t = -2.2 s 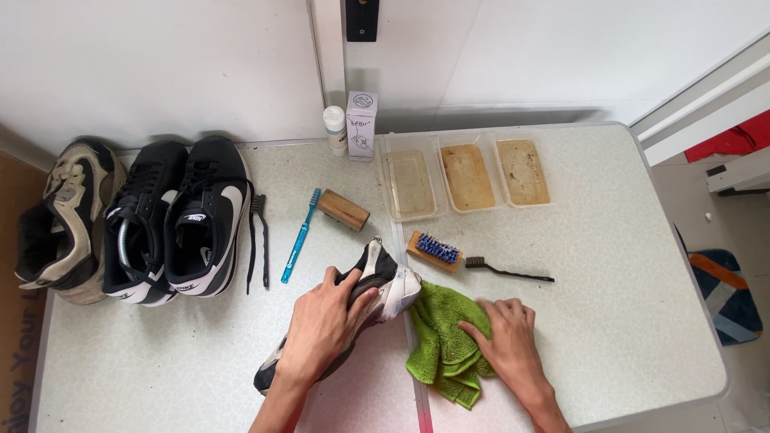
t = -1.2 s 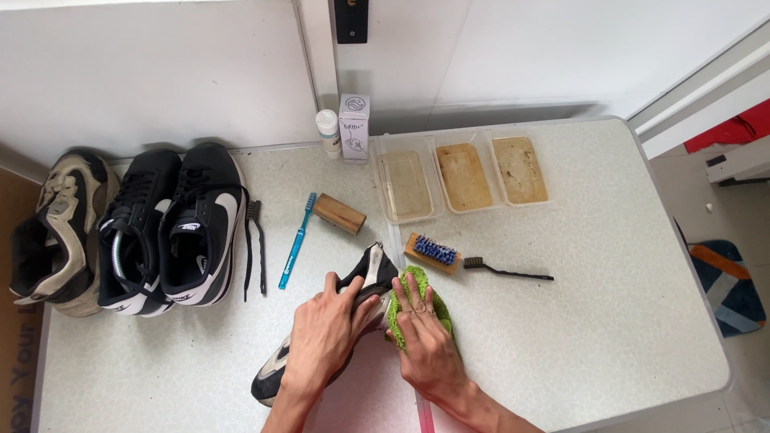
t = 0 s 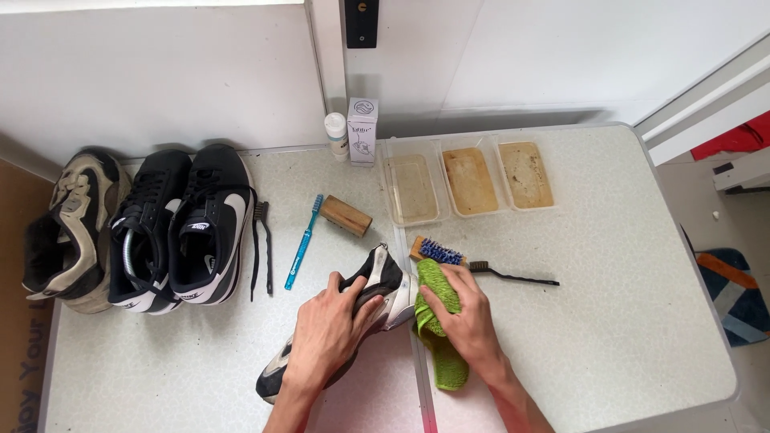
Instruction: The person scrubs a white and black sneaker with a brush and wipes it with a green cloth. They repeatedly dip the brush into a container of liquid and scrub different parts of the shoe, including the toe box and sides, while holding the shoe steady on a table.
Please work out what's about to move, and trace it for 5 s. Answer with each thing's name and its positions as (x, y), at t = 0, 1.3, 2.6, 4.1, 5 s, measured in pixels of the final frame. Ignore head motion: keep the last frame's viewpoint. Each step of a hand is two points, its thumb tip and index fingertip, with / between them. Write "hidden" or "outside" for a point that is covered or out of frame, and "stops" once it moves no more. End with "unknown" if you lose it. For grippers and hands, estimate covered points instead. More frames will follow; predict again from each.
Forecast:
white and black sneaker: (346, 319) (345, 316) (379, 310) (372, 336) (373, 328)
green cloth: (438, 322) (426, 338) (428, 379) stops
wooden brush with blue bristles: (438, 254) (438, 254) (438, 254) (465, 268) (394, 354)
left hand: (380, 298)/(363, 287) (376, 294)/(360, 279) (386, 332)/(380, 309) (378, 316)/(347, 286) (371, 300)/(358, 267)
right hand: (424, 293)/(434, 265) (386, 335)/(388, 303) (424, 359)/(434, 281) (465, 269)/(475, 236) (406, 351)/(375, 344)

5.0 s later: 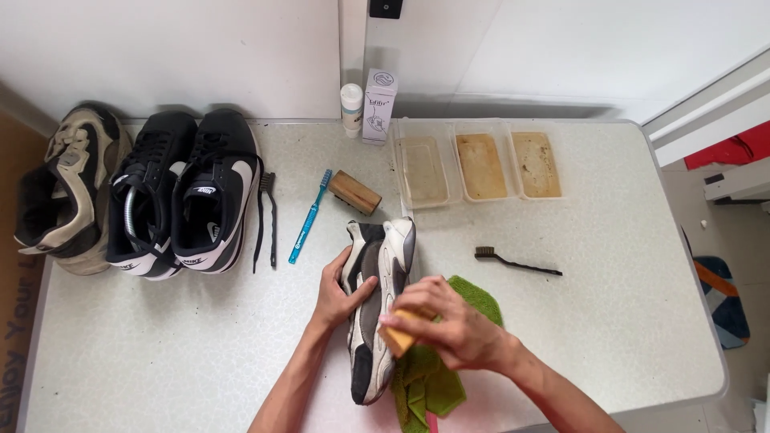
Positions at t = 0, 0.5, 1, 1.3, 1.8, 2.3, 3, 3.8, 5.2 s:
white and black sneaker: (377, 307) (381, 306) (393, 310) (397, 304) (392, 302) (389, 306) (386, 303) (385, 304) (375, 303)
wooden brush with blue bristles: (404, 328) (406, 300) (422, 337) (421, 345) (430, 301) (428, 316) (429, 294) (415, 347) (396, 345)
left hand: (376, 278)/(364, 246) (384, 268)/(381, 256) (407, 273)/(392, 283) (409, 267)/(396, 276) (397, 262)/(383, 271) (400, 269)/(400, 273) (393, 264)/(376, 273) (400, 268)/(390, 276) (374, 295)/(353, 255)
right hand: (414, 328)/(385, 318) (391, 319)/(377, 300) (417, 381)/(406, 351) (410, 401)/(401, 363) (413, 313)/(414, 276) (405, 336)/(411, 308) (444, 298)/(408, 282) (399, 397)/(391, 371) (371, 386)/(376, 346)

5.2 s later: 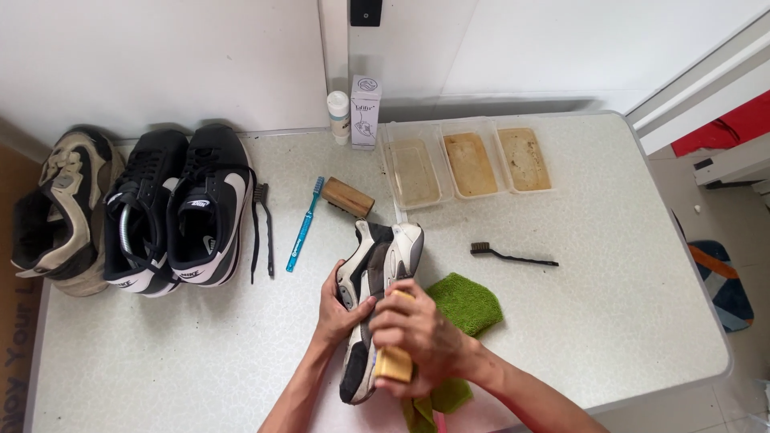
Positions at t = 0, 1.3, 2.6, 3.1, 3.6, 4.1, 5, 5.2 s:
white and black sneaker: (374, 307) (375, 305) (373, 301) (375, 297) (380, 292) (381, 284) (378, 303) (377, 305)
wooden brush with blue bristles: (395, 343) (391, 311) (388, 308) (383, 304) (389, 291) (399, 289) (388, 332) (391, 308)
left hand: (373, 298)/(349, 260) (369, 298)/(352, 261) (367, 299)/(352, 263) (368, 303)/(346, 267) (368, 308)/(345, 273) (369, 305)/(342, 272) (374, 282)/(362, 254) (372, 282)/(357, 251)
right hand: (372, 386)/(375, 346) (376, 351)/(379, 319) (369, 343)/(378, 314) (365, 336)/(372, 309) (380, 315)/(374, 309) (384, 301)/(376, 294) (381, 383)/(366, 354) (378, 342)/(373, 313)

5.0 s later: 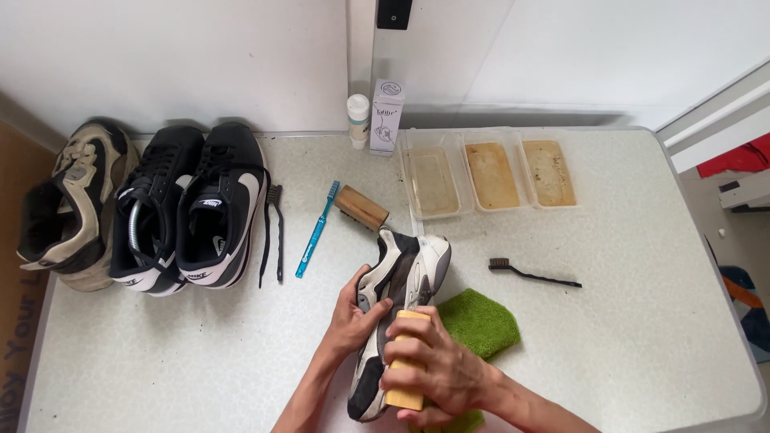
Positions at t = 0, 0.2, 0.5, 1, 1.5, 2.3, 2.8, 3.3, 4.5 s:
white and black sneaker: (392, 320) (391, 322) (392, 322) (400, 330) (394, 330) (396, 327) (395, 330) (398, 331) (398, 338)
wooden brush with blue bristles: (408, 360) (411, 332) (424, 319) (439, 339) (430, 329) (434, 334) (422, 368) (434, 326) (425, 354)
left hand: (389, 298)/(378, 266) (388, 297)/(372, 262) (390, 295)/(373, 261) (402, 302)/(399, 284) (397, 302)/(393, 281) (393, 302)/(382, 272) (403, 305)/(394, 284) (406, 308)/(387, 274) (424, 429)/(373, 342)
right hand: (398, 419)/(382, 383) (395, 370)/(391, 336) (406, 351)/(404, 318) (432, 384)/(417, 356) (409, 360)/(407, 331) (418, 362)/(414, 334) (410, 421)/(387, 389) (423, 355)/(407, 323) (410, 381)/(405, 352)

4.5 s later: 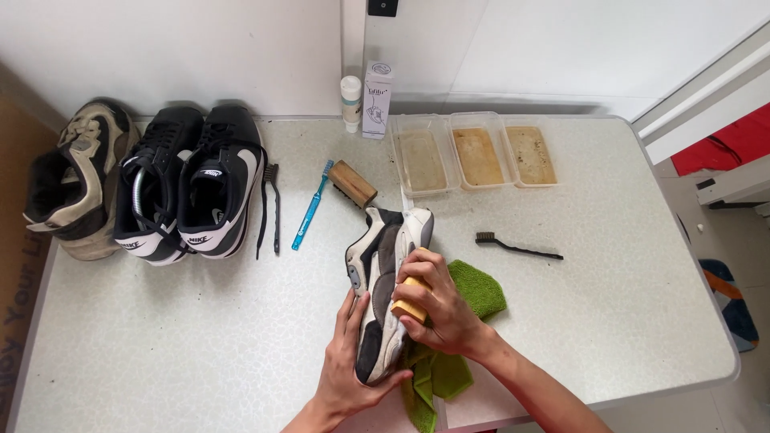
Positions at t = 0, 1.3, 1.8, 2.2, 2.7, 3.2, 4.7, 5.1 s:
white and black sneaker: (387, 291) (414, 252) (415, 249) (421, 248) (416, 249) stops
wooden brush with blue bristles: (411, 296) (443, 261) (433, 289) (406, 309) (436, 275) (431, 276) (426, 282) (418, 295)
left hand: (412, 373)/(365, 294) (401, 306)/(382, 266) (400, 307)/(382, 267) (395, 307)/(382, 270) (400, 308)/(383, 270) (401, 305)/(381, 268) (400, 303)/(382, 265) (405, 308)/(383, 265)
right hand: (398, 318)/(394, 296) (431, 268)/(431, 251) (429, 294)/(418, 269) (401, 312)/(375, 306) (431, 280)/(418, 264) (425, 278)/(412, 264) (424, 284)/(405, 277) (406, 301)/(391, 293)

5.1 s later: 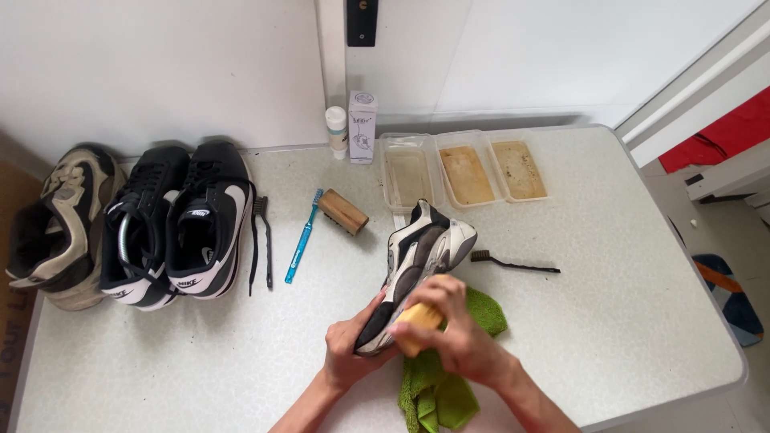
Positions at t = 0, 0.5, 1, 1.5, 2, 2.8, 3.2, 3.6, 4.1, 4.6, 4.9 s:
wooden brush with blue bristles: (416, 326) (408, 326) (413, 348) (433, 295) (415, 313) (424, 323) (430, 321) (430, 323) (440, 287) (424, 297) (436, 294)
left hand: (405, 338)/(379, 296) (398, 353)/(379, 299) (393, 337)/(383, 302) (401, 336)/(380, 302) stops
right hand: (405, 332)/(389, 327) (378, 366)/(379, 328) (386, 375)/(391, 358) (412, 300)/(418, 286) (389, 321)/(397, 309) (400, 336)/(403, 324) (406, 339)/(408, 328) (406, 344)/(406, 337) (418, 288)/(418, 282) (402, 302)/(405, 294) (415, 299)/(418, 292)

